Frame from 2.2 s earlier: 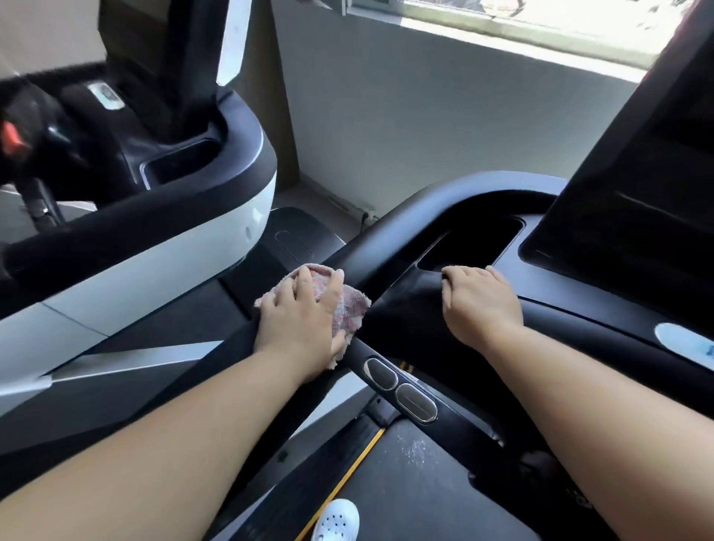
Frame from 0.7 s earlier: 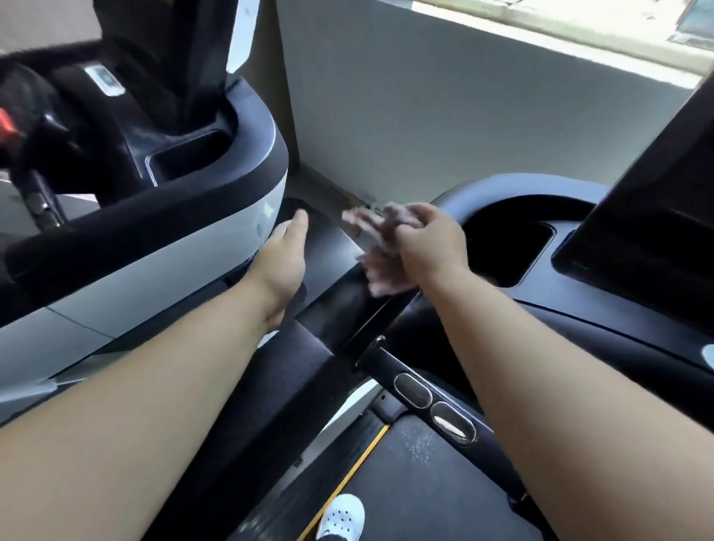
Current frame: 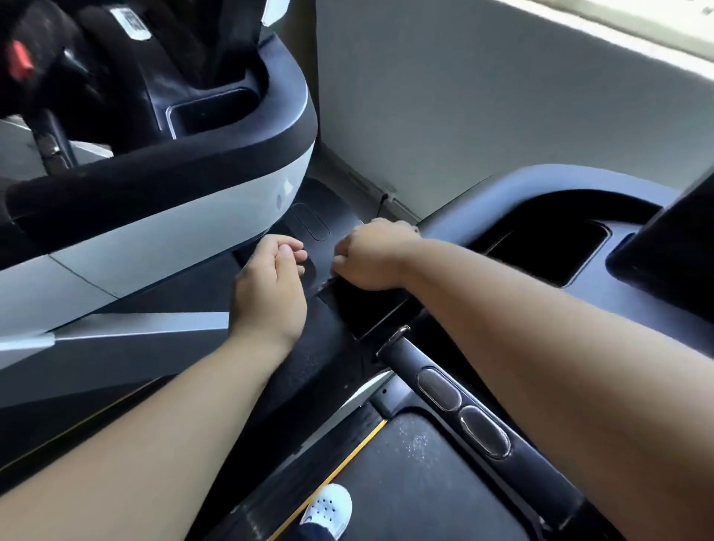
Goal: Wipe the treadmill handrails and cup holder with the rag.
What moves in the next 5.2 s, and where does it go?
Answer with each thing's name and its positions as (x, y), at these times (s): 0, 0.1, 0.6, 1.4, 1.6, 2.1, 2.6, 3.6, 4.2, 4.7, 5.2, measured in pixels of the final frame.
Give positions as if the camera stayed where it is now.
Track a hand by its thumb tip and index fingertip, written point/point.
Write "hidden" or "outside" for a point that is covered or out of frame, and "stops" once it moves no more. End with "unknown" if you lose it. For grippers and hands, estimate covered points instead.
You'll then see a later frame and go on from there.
pink patterned rag: (387, 239) (383, 240) (398, 274) (427, 290) (381, 269) (372, 274) (418, 263) outside outside outside outside
left hand: (279, 246)/(304, 248) (282, 247)/(306, 251) (359, 274)/(363, 270) (345, 238)/(343, 210) (403, 287)/(410, 227) (380, 264)/(360, 256) (416, 309)/(442, 256) outside outside outside outside
right hand: (336, 258)/(339, 265) (305, 277)/(305, 284) (392, 316)/(410, 271) (424, 302)/(413, 292) (406, 276)/(405, 222) (501, 280)/(507, 248) (518, 250)/(509, 231) outside/(712, 295) outside outside outside

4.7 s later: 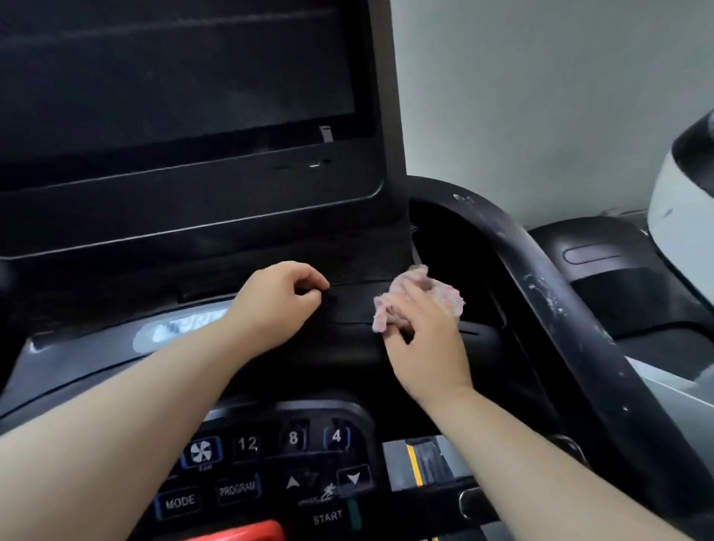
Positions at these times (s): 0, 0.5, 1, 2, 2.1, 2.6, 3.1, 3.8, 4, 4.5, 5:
pink patterned rag: (419, 298) (380, 339) (470, 339) (419, 189) (420, 194) (410, 192) (414, 188) (452, 205) (459, 215) (467, 222) (520, 293)
left hand: (317, 288)/(330, 286) (309, 334)/(326, 312) (322, 315)/(337, 301) (388, 211)/(414, 173) (386, 208)/(411, 171) (414, 185)/(406, 151) (404, 187)/(401, 155) (404, 187)/(397, 157) (403, 186)/(397, 156) (404, 192)/(394, 161) (457, 271)/(463, 260)
right hand: (385, 328)/(376, 317) (364, 367)/(358, 346) (462, 316)/(479, 331) (427, 209)/(420, 193) (424, 203)/(422, 184) (411, 206)/(400, 180) (406, 210)/(405, 196) (444, 226)/(449, 220) (428, 224)/(440, 203) (446, 230)/(460, 225) (489, 293)/(547, 282)

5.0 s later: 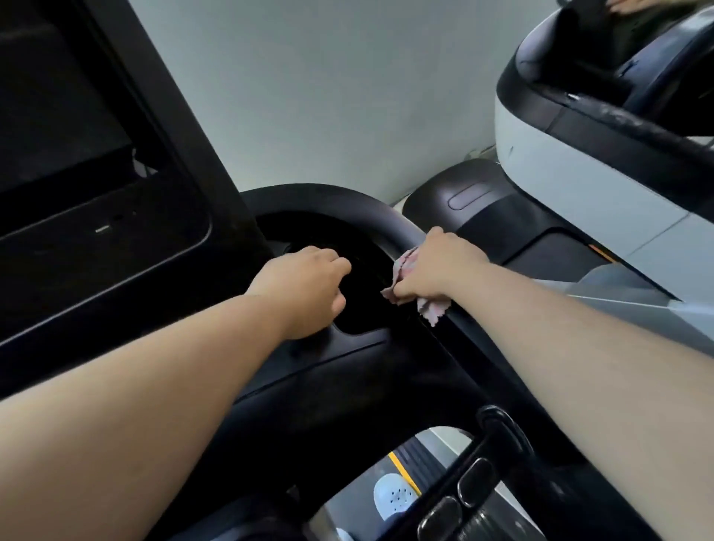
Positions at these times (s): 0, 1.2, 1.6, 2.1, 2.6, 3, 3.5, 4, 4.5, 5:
pink patterned rag: (415, 281) (408, 281) (481, 360) (419, 292) (495, 368) (586, 448) (471, 350) (506, 379) (670, 433) (615, 399)
left hand: (344, 285)/(349, 269) (343, 317)/(351, 318) (354, 331)/(359, 330) (374, 325)/(377, 319) (418, 323)/(422, 317) (480, 357)/(502, 326) (433, 323)/(454, 275) (442, 346)/(463, 297) (478, 414)/(509, 365) (501, 401)/(529, 346)
right hand: (386, 292)/(435, 261) (380, 294)/(424, 252) (457, 371)/(503, 326) (388, 289)/(421, 273) (457, 371)/(501, 325) (547, 416)/(579, 388) (446, 341)/(491, 294) (489, 393)/(530, 338) (669, 412)/(665, 394) (619, 403)/(594, 393)

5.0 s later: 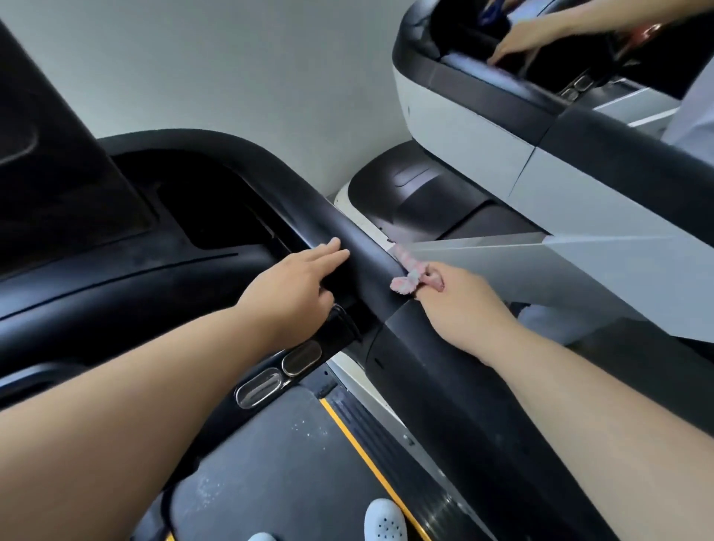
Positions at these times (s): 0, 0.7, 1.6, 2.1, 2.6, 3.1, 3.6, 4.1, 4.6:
pink patterned rag: (413, 273) (335, 257) (288, 243) (252, 221) outside outside outside outside outside
left hand: (319, 284)/(348, 239) (275, 282)/(287, 267) (286, 273)/(295, 244) (220, 247)/(242, 214) outside outside outside outside outside
right hand: (410, 273)/(402, 275) (337, 270)/(306, 261) (376, 238)/(358, 237) (344, 238)/(328, 215) (175, 267)/(148, 251) outside outside outside outside

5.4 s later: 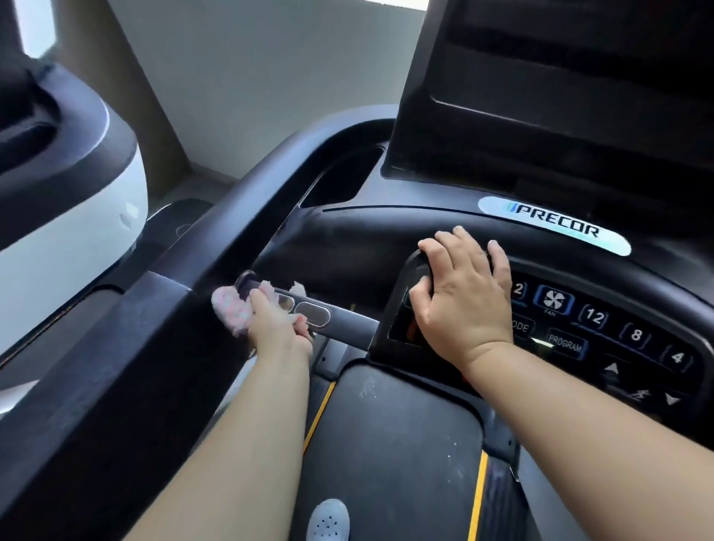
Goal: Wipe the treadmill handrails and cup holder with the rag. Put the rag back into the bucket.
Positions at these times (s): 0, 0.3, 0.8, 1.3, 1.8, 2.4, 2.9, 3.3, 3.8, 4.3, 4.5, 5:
pink patterned rag: (239, 307) (324, 343) (433, 283) outside outside (687, 202) (664, 297) outside outside (710, 139) outside (506, 242)
left hand: (261, 288)/(275, 282) (361, 325)/(377, 330) (421, 254)/(455, 295) outside outside outside (648, 166)/(651, 248) (588, 171)/(623, 168) outside outside/(599, 24) outside (506, 143)/(534, 168)
right hand: (422, 281)/(423, 247) (423, 276)/(420, 239) (506, 269)/(486, 282) outside outside outside outside outside outside outside outside (556, 205)/(534, 180)

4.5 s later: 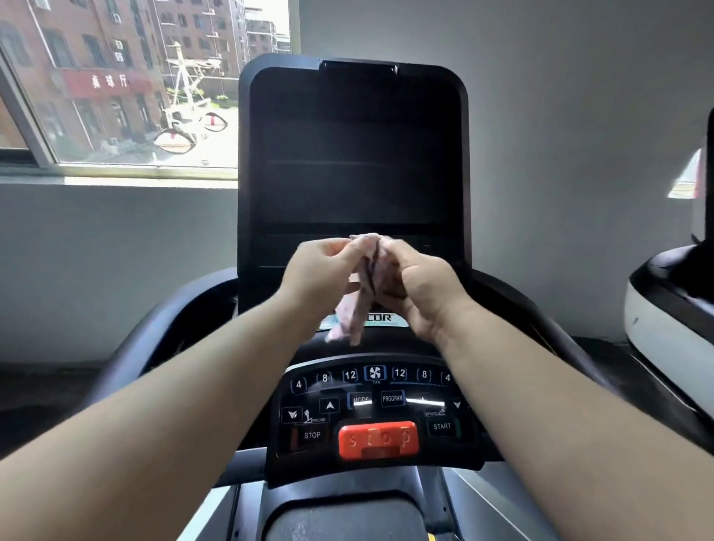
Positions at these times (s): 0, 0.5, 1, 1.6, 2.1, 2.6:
pink patterned rag: (365, 284) (314, 359) outside outside outside outside
left hand: (376, 239)/(382, 255) (290, 313)/(311, 318) outside outside outside outside
right hand: (382, 242)/(361, 252) (331, 331)/(318, 320) outside outside outside outside

